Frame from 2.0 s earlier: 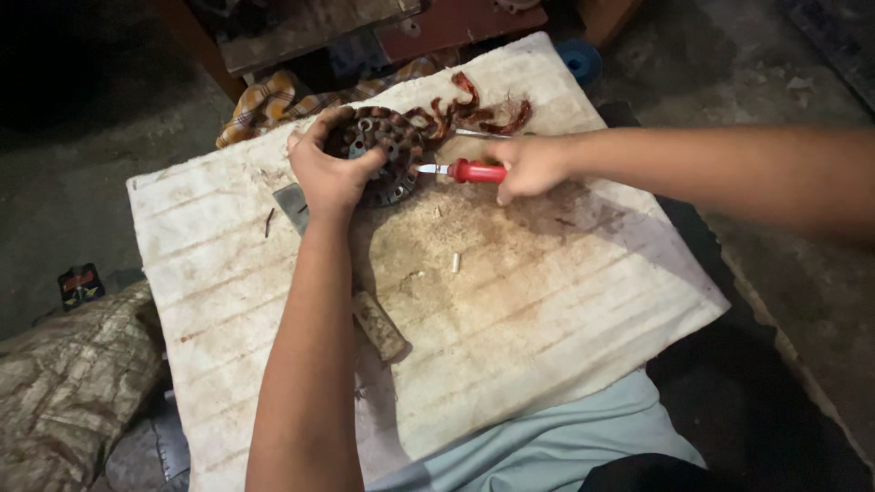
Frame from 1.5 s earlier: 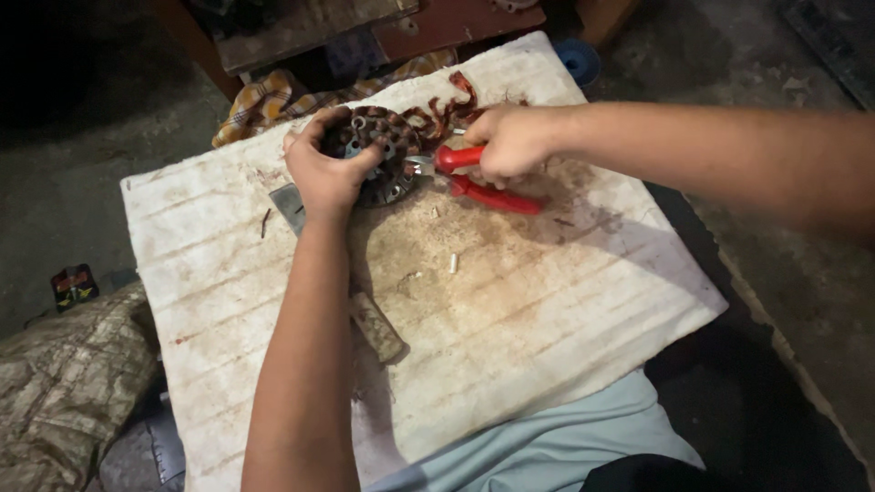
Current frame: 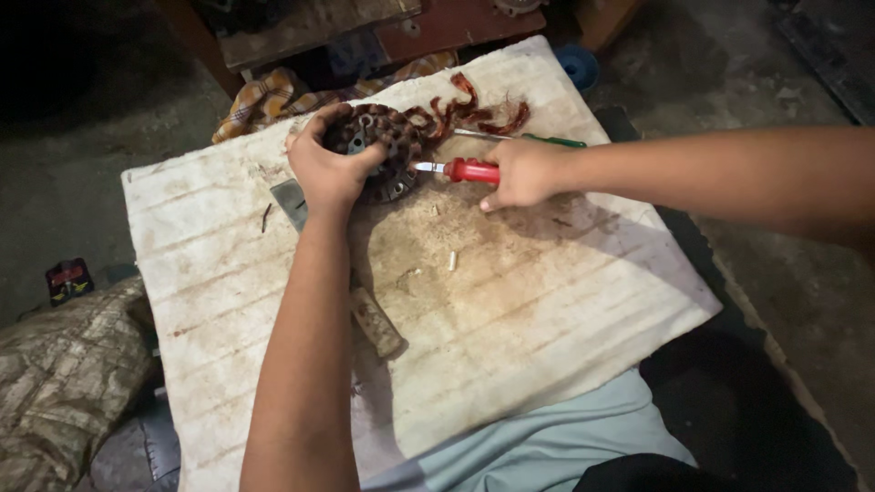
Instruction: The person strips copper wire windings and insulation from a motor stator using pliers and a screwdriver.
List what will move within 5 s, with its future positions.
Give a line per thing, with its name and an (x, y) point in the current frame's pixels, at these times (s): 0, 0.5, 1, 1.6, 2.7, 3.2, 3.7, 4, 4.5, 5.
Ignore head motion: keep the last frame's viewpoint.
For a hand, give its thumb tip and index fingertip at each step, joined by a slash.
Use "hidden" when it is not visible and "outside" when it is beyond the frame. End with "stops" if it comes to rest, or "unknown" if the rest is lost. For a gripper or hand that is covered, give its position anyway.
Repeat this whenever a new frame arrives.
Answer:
red-handled cutting pliers: (474, 171) (475, 164) (473, 157) (467, 166) (468, 171) (467, 166) (492, 179) (481, 181) stops
right hand: (486, 212)/(502, 186) (494, 196)/(487, 167) (501, 176)/(483, 174) (503, 172)/(484, 179) (459, 213)/(482, 208) (494, 184)/(491, 162) (503, 201)/(495, 151) (426, 151)/(413, 121) (405, 146)/(407, 142) (407, 144)/(407, 136)

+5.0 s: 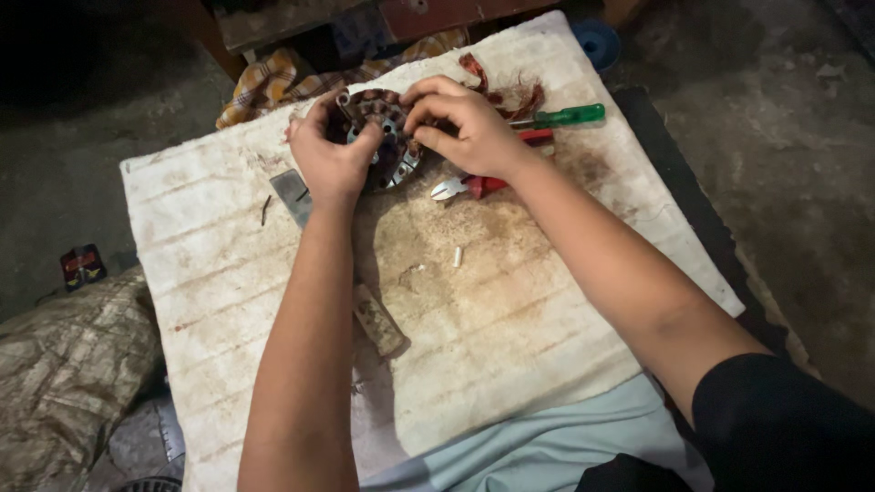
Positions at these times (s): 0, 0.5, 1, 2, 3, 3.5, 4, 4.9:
motor stator with copper windings: (379, 138) (379, 140) (379, 140) (383, 140) (379, 143) (380, 145) (378, 143) (361, 133)
red-handled cutting pliers: (484, 178) (501, 167) (469, 201) (467, 194) (481, 128) (473, 118) (463, 134) (487, 108)
left hand: (373, 127)/(344, 95) (373, 130)/(341, 96) (374, 128)/(342, 95) (377, 132)/(356, 110) (370, 130)/(352, 103) (373, 130)/(352, 103) (371, 128)/(354, 110) (333, 121)/(331, 93)
right hand: (411, 136)/(410, 128) (533, 182)/(522, 163) (530, 196)/(454, 214) (501, 186)/(479, 195) (517, 143)/(513, 113) (508, 129)/(493, 93) (506, 144)/(507, 127) (479, 131)/(481, 83)

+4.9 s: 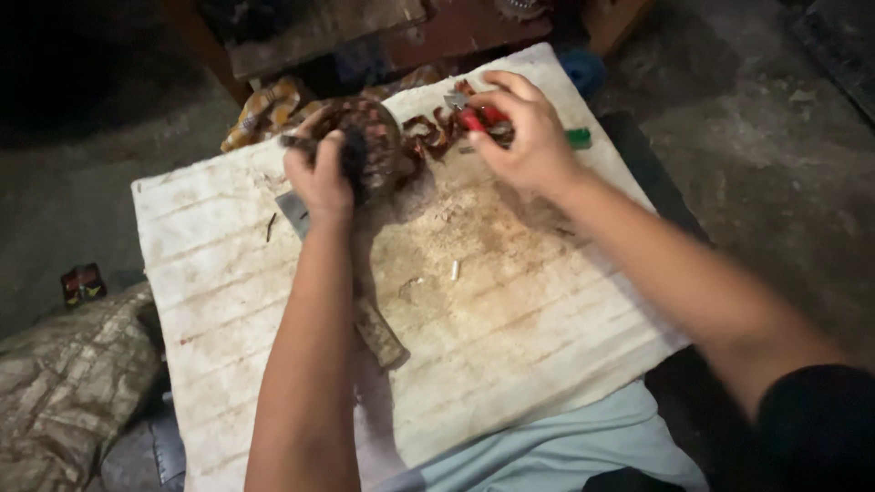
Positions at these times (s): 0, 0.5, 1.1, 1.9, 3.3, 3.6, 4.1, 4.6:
motor stator with copper windings: (361, 148) (352, 137) (377, 128) (394, 134) (382, 132) (383, 132) (378, 132) (374, 131)
red-handled cutting pliers: (481, 123) (506, 117) stops
green-handled screwdriver: (571, 139) (571, 139) (571, 139) (571, 139) (539, 39) (464, 82) (460, 83) (455, 83)
left hand: (333, 136)/(332, 110) (314, 123)/(307, 93) (316, 132)/(310, 99) (371, 151)/(322, 104) (443, 186)/(350, 83) (444, 184)/(351, 86) (440, 183)/(345, 88) (439, 179)/(340, 86)
right hand: (475, 144)/(477, 98) (380, 155)/(383, 138) (398, 148)/(402, 127) (419, 132)/(409, 137) outside/(568, 37) (534, 63)/(488, 89) (524, 39)/(484, 77) (537, 63)/(489, 95)

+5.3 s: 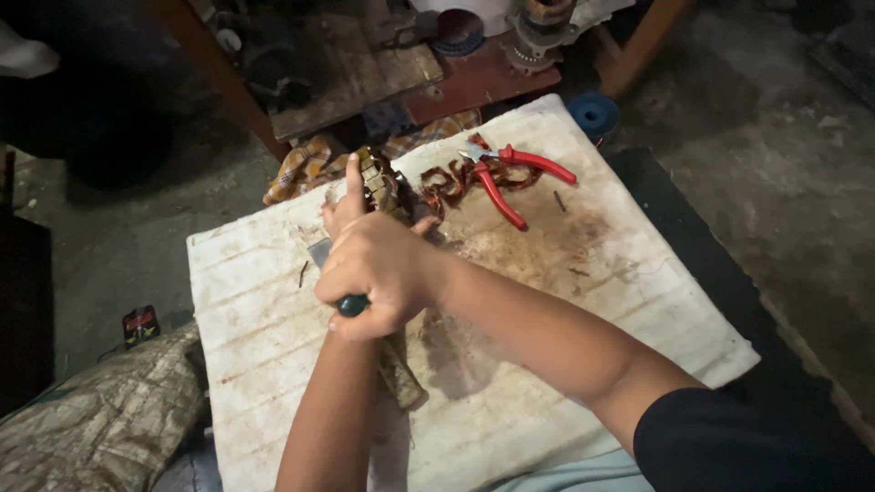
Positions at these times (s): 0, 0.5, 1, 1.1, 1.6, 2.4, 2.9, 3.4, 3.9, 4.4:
motor stator with copper windings: (380, 189) (381, 179) (389, 183) (385, 187) (387, 166) (380, 185) (392, 190) stops
green-handled screwdriver: (358, 284) (360, 275) (447, 156) (461, 148) (372, 225) (508, 125) (490, 166) (473, 206) stops
left hand: (437, 224)/(346, 154) (428, 219)/(350, 156) (427, 212)/(358, 148) (421, 213)/(352, 149) (430, 212)/(355, 147) (425, 204)/(343, 147) (430, 217)/(359, 150) (429, 216)/(362, 150) (430, 220)/(365, 148) (433, 226)/(375, 153)
right hand: (345, 324)/(366, 296) (349, 314)/(362, 294) (488, 135)/(485, 156) (527, 95)/(517, 127) (349, 241)/(364, 247) (485, 129)/(479, 134) (388, 178)/(409, 175) (399, 161)/(399, 180) (396, 172)/(398, 183) (388, 197)/(387, 192)

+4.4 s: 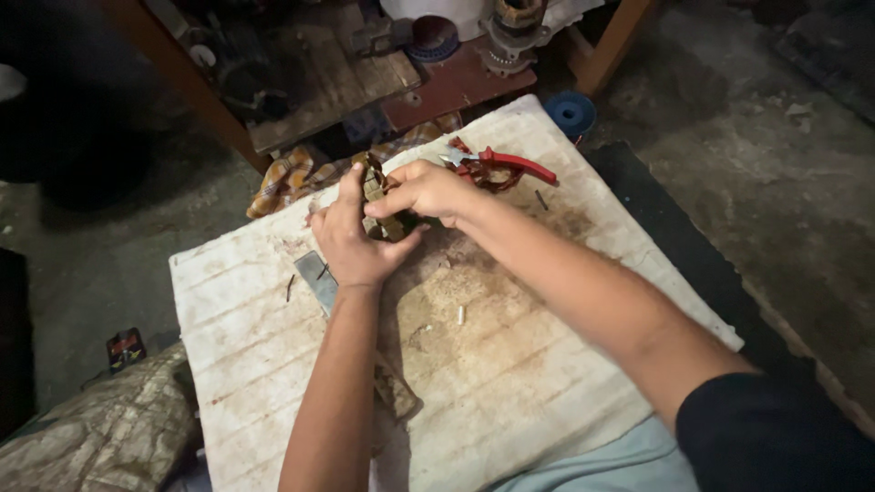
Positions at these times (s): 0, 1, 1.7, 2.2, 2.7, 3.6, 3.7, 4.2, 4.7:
left hand: (420, 234)/(357, 165) (417, 227)/(350, 167) (413, 222)/(348, 161) (414, 228)/(352, 166) (415, 222)/(348, 160) stops
right hand: (373, 207)/(371, 203) (358, 196)/(394, 204) (374, 163)/(388, 190) (362, 187)/(393, 205) (380, 191)/(386, 193) (386, 185)/(400, 192) (389, 187)/(398, 190) (390, 189)/(414, 195) (412, 195)/(419, 189)

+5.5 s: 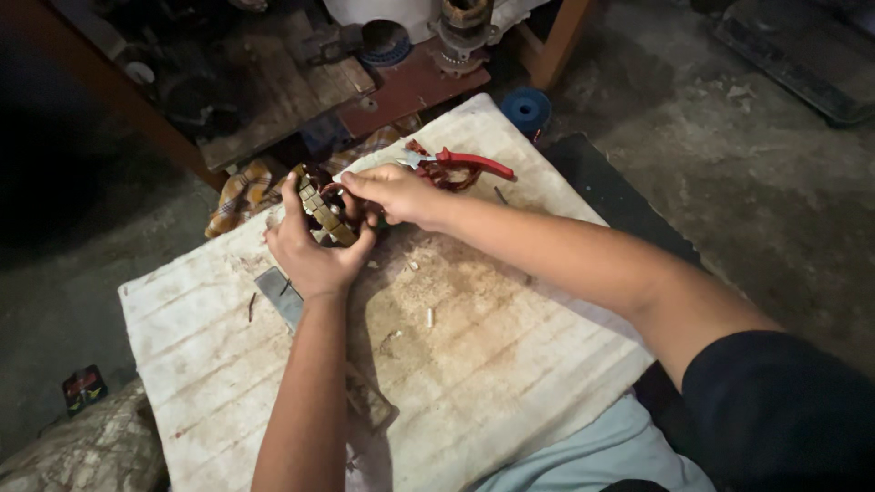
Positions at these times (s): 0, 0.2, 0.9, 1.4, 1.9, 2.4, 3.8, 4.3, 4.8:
motor stator with copper windings: (323, 209) (323, 209) (325, 211) (322, 209) (321, 209) (318, 208) (334, 217) (336, 223) (333, 214)
left hand: (368, 226)/(296, 173) (366, 225)/(294, 172) (367, 229)/(291, 175) (363, 225)/(284, 176) (364, 222)/(287, 172) (369, 223)/(284, 174) (375, 238)/(303, 178) (381, 238)/(299, 180) (375, 234)/(307, 175)
right hand: (348, 177)/(353, 207) (341, 177)/(356, 205) (327, 181)/(360, 192) (320, 183)/(353, 180) (356, 181)/(344, 171) (339, 166)/(319, 168) (333, 158)/(332, 183) (302, 175)/(310, 186) (357, 144)/(346, 170)

